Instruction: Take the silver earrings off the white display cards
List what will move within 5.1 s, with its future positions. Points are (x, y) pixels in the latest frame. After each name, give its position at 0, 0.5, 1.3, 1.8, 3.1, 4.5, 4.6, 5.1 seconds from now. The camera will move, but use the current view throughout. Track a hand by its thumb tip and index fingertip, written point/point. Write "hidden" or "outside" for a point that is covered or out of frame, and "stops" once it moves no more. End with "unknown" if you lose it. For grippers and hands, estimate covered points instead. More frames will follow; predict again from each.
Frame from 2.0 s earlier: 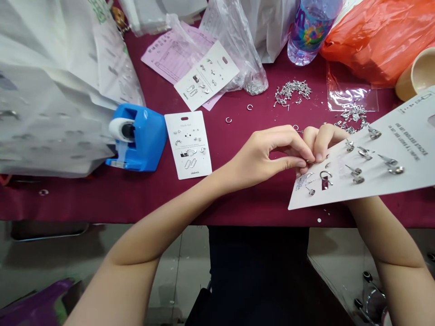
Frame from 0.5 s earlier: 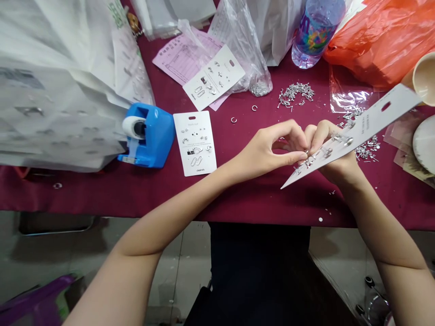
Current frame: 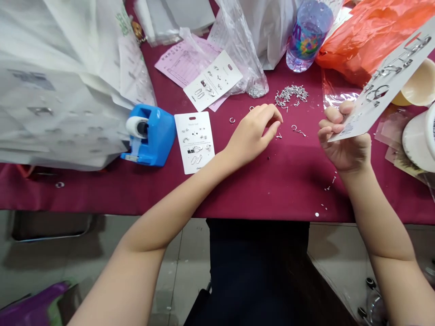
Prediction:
white display card with silver earrings: (384, 83) (406, 78) outside (401, 108) (361, 143) (358, 144) (357, 144) (355, 141)
left hand: (278, 124)/(279, 126) (265, 118)/(267, 118) (313, 102)/(319, 106) (328, 150)/(310, 143) (316, 170)/(305, 166) (317, 174)/(303, 166) (317, 174)/(304, 167) (314, 173)/(307, 170)
right hand: (342, 127)/(335, 116) (357, 112)/(364, 104) (382, 108)/(376, 105) (368, 155)/(333, 151) (317, 163)/(325, 162) (341, 165)/(321, 164) (337, 164)/(318, 167) (329, 173)/(314, 163)

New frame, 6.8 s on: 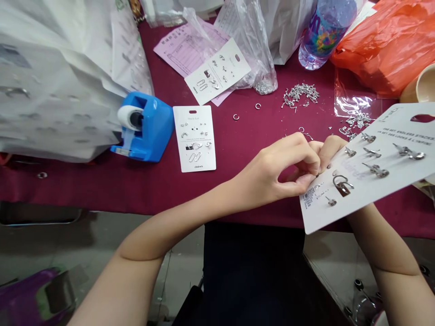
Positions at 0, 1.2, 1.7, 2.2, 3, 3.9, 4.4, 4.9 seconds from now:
white display card with silver earrings: (194, 139) (194, 139) (201, 139) (337, 144) (381, 111) (375, 114) (370, 117) (359, 122)
left hand: (312, 171)/(311, 176) (177, 88)/(193, 89) (187, 104)/(190, 108) (343, 83)/(313, 87) (288, 104)/(291, 107) (286, 100)/(290, 102) (300, 111)/(290, 108) (294, 134)/(290, 133)

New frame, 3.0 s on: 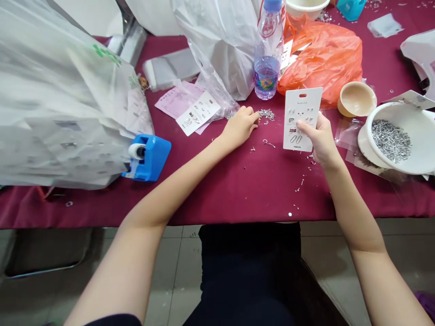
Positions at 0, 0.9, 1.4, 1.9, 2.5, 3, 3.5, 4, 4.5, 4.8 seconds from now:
white display card with silver earrings: (301, 120) (299, 122) (295, 124) (289, 129) (287, 130) (287, 128) (284, 121) (281, 124) (276, 127) (256, 125)
left hand: (253, 124)/(257, 126) (250, 122)/(255, 123) (255, 128)/(247, 128) (257, 145)/(254, 145) (250, 145)/(253, 145) (254, 141)/(257, 143) (267, 135)/(260, 136) (267, 134)/(258, 138) (269, 141)/(258, 141) (264, 141)/(258, 140)
right hand: (292, 121)/(296, 115) (291, 124)/(292, 118) (288, 126)/(287, 119) (283, 130)/(282, 124) (281, 130)/(280, 125) (282, 132)/(280, 121) (271, 148)/(274, 119) (268, 152)/(270, 121) (268, 157)/(264, 124) (276, 140)/(266, 132)

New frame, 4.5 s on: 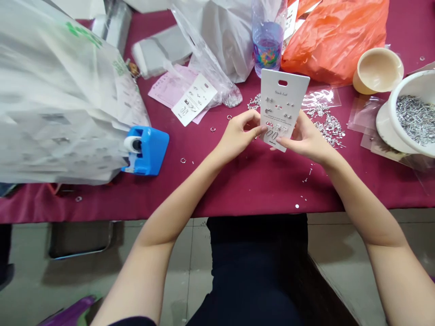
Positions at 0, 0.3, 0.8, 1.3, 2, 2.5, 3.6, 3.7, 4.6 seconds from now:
white display card with silver earrings: (281, 109) (257, 107) (271, 117) (273, 117) (237, 107) (204, 111) (241, 130) (241, 129) (245, 134)
left hand: (273, 127)/(261, 128) (267, 126)/(260, 126) (275, 136)/(267, 129) (276, 138)/(274, 129) (248, 116)/(237, 116) (233, 127)/(224, 134) (255, 152)/(248, 154) (255, 151)/(248, 154) (259, 158)/(248, 154)
right hand: (273, 145)/(267, 107) (281, 124)/(270, 116) (263, 139)/(270, 138) (264, 141)/(275, 141) (321, 116)/(314, 119) (315, 123)/(312, 123) (254, 156)/(260, 153) (255, 156)/(259, 153) (248, 161)/(262, 158)

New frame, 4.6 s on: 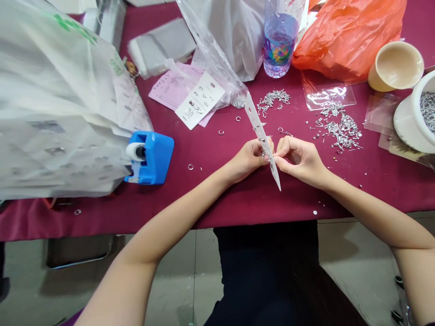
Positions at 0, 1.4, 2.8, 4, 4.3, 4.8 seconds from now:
white display card with silver earrings: (262, 138) (269, 142) (270, 131) (232, 109) (233, 108) (237, 108)
left hand: (280, 164)/(263, 158) (276, 170)/(260, 161) (277, 153)/(267, 150) (261, 137)/(245, 136) stops
right hand: (266, 167)/(281, 163) (268, 170)/(283, 165) (270, 158)/(277, 156) (337, 121)/(329, 125) (335, 127)/(324, 130) (332, 130)/(327, 130)

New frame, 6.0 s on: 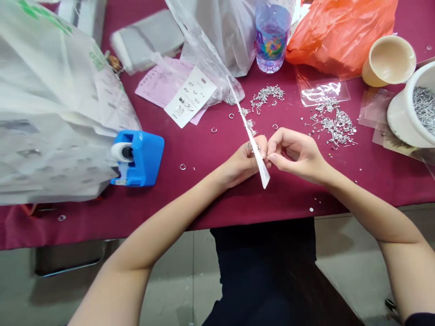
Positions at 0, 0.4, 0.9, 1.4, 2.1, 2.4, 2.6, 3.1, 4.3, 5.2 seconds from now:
white display card with silver earrings: (249, 134) (249, 134) (246, 135) (247, 129) (246, 139) (247, 138) (250, 135) (265, 108) outside (364, 35)
left hand: (266, 154)/(255, 160) (265, 153)/(257, 160) (263, 155)/(254, 159) (267, 151)/(255, 156) (274, 164)/(254, 158) (274, 161)/(255, 158) (274, 156)/(257, 158) (268, 141)/(259, 123) (270, 99)/(275, 97) (280, 100)/(284, 99)
right hand: (263, 162)/(271, 157) (262, 162)/(271, 155) (260, 161)/(268, 158) (264, 154)/(269, 152) (270, 159)/(271, 164) (269, 159)/(268, 164) (269, 158)/(267, 165) (276, 151)/(274, 135) (377, 64)/(395, 43) (336, 84)/(345, 69)

